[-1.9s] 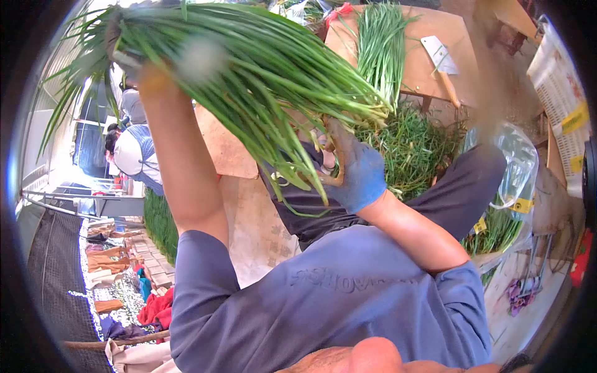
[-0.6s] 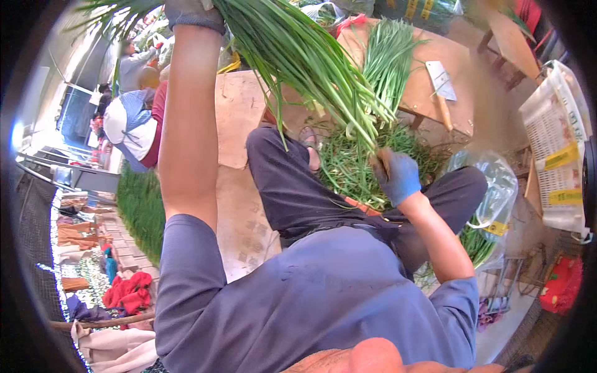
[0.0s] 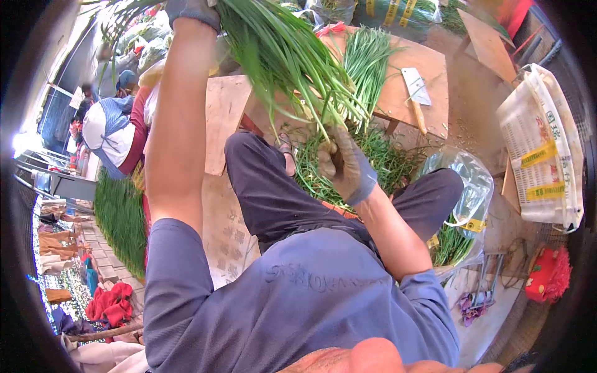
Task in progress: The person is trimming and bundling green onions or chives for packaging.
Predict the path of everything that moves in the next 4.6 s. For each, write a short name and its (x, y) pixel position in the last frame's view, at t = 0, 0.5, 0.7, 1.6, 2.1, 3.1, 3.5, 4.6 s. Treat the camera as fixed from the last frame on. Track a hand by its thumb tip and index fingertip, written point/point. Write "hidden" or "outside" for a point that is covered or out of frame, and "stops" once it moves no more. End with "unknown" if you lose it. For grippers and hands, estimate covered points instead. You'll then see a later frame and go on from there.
large bunch of green chives: (275, 48) (274, 54) (294, 67) (276, 49) (261, 52) (257, 51) (247, 55) (248, 67)
left hand: outside outside outside outside outside outside (171, 10)/(180, 0) (170, 24)/(183, 17)
right hand: (336, 131)/(321, 132) (346, 142)/(342, 148) (374, 147)/(368, 153) (384, 207)/(394, 208) (323, 126)/(321, 122) (299, 110)/(300, 102) (350, 183)/(359, 180) (380, 172)/(382, 173)

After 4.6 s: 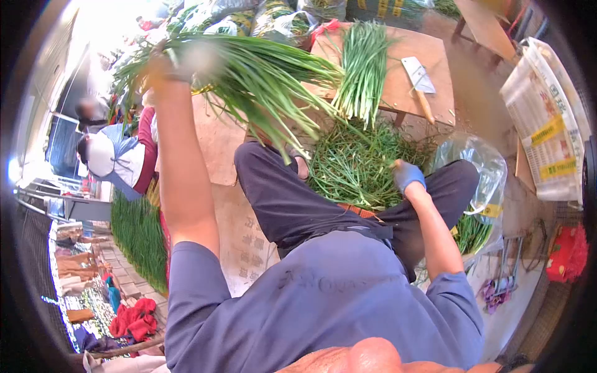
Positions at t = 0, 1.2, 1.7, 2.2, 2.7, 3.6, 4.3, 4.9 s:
large bunch of green chives: (247, 76) (255, 108) (252, 101) (263, 107) (272, 112) (251, 110) stops
left hand: (163, 44)/(175, 35) (169, 63)/(187, 55) (157, 65)/(177, 60) (171, 69)/(197, 63) (167, 72)/(174, 77) (157, 72)/(167, 65) (154, 82)/(179, 72) (155, 80)/(165, 77)
right hand: (391, 167)/(393, 167) (332, 196)/(333, 191) (370, 145)/(370, 133) (318, 145)/(322, 139) (405, 123)/(394, 116) (379, 115)/(364, 115) (327, 140)/(325, 130) (368, 172)/(370, 171)

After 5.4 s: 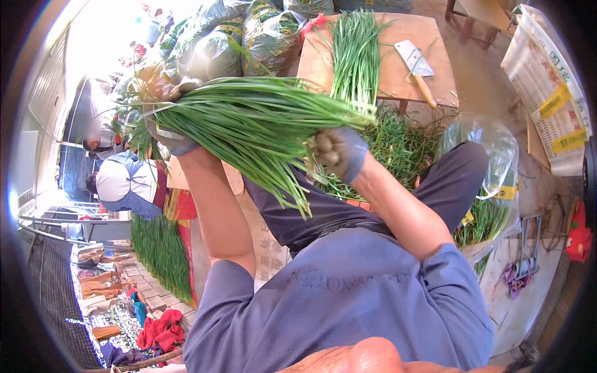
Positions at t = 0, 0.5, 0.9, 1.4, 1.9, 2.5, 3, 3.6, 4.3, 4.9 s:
large bunch of green chives: (247, 121) (237, 126) (240, 122) (242, 125) (241, 123) (251, 123) (242, 119) (229, 127) (254, 121) (425, 112)
left hand: (146, 101)/(156, 91) (152, 98)/(160, 89) (143, 107)/(156, 89) (151, 107)/(160, 97) (148, 106)/(164, 95) (192, 92)/(188, 86) (175, 89)/(182, 84) (131, 96)/(142, 83) (200, 43)/(221, 36) (288, 66)/(298, 51)
right hand: (318, 121)/(309, 125) (365, 183)/(372, 169) (313, 132)/(311, 122) (395, 132)/(395, 146) (342, 150)/(345, 128) (373, 102)/(365, 102) (362, 189)/(369, 171) (359, 156)/(361, 154) (287, 121)/(295, 69) (474, 65)/(456, 46)

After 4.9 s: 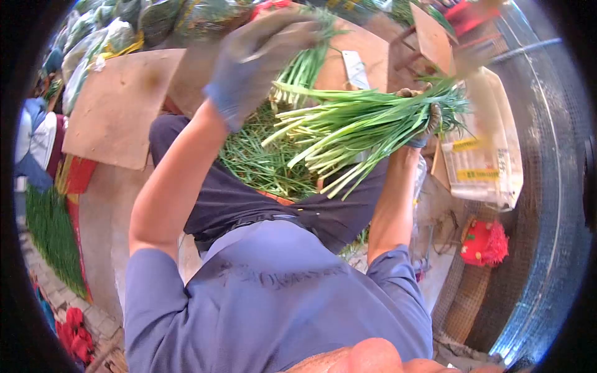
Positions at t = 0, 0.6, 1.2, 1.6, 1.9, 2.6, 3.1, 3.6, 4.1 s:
large bunch of green chives: (373, 126) (371, 127) (377, 138) (372, 139) (380, 139) (354, 121) (299, 36) (296, 47) (295, 48)
left hand: (308, 40)/(320, 30) (300, 141)/(300, 126) (276, 119)/(275, 118) (312, 127)/(313, 107) (347, 135)/(345, 131) (265, 105)/(264, 93) (286, 31)/(280, 24) (285, 55)/(263, 42) (286, 55)/(265, 39)
right hand: (435, 106)/(426, 85) (436, 121)/(430, 104) (439, 128)/(434, 111) (436, 126)/(428, 101) (432, 124)/(425, 102) (391, 84)/(377, 77) outside (351, 36)/(346, 38) (294, 20)/(297, 14)

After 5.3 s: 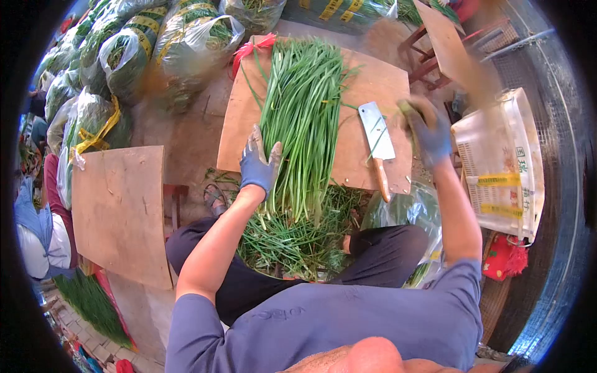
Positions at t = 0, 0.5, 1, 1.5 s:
left hand: (278, 146)/(253, 125) (279, 145)/(258, 123) (279, 149)/(265, 123) (279, 148)/(265, 123)
right hand: (408, 105)/(406, 105) (345, 261)/(322, 247) (280, 51)/(288, 44) (302, 5)/(306, 6)

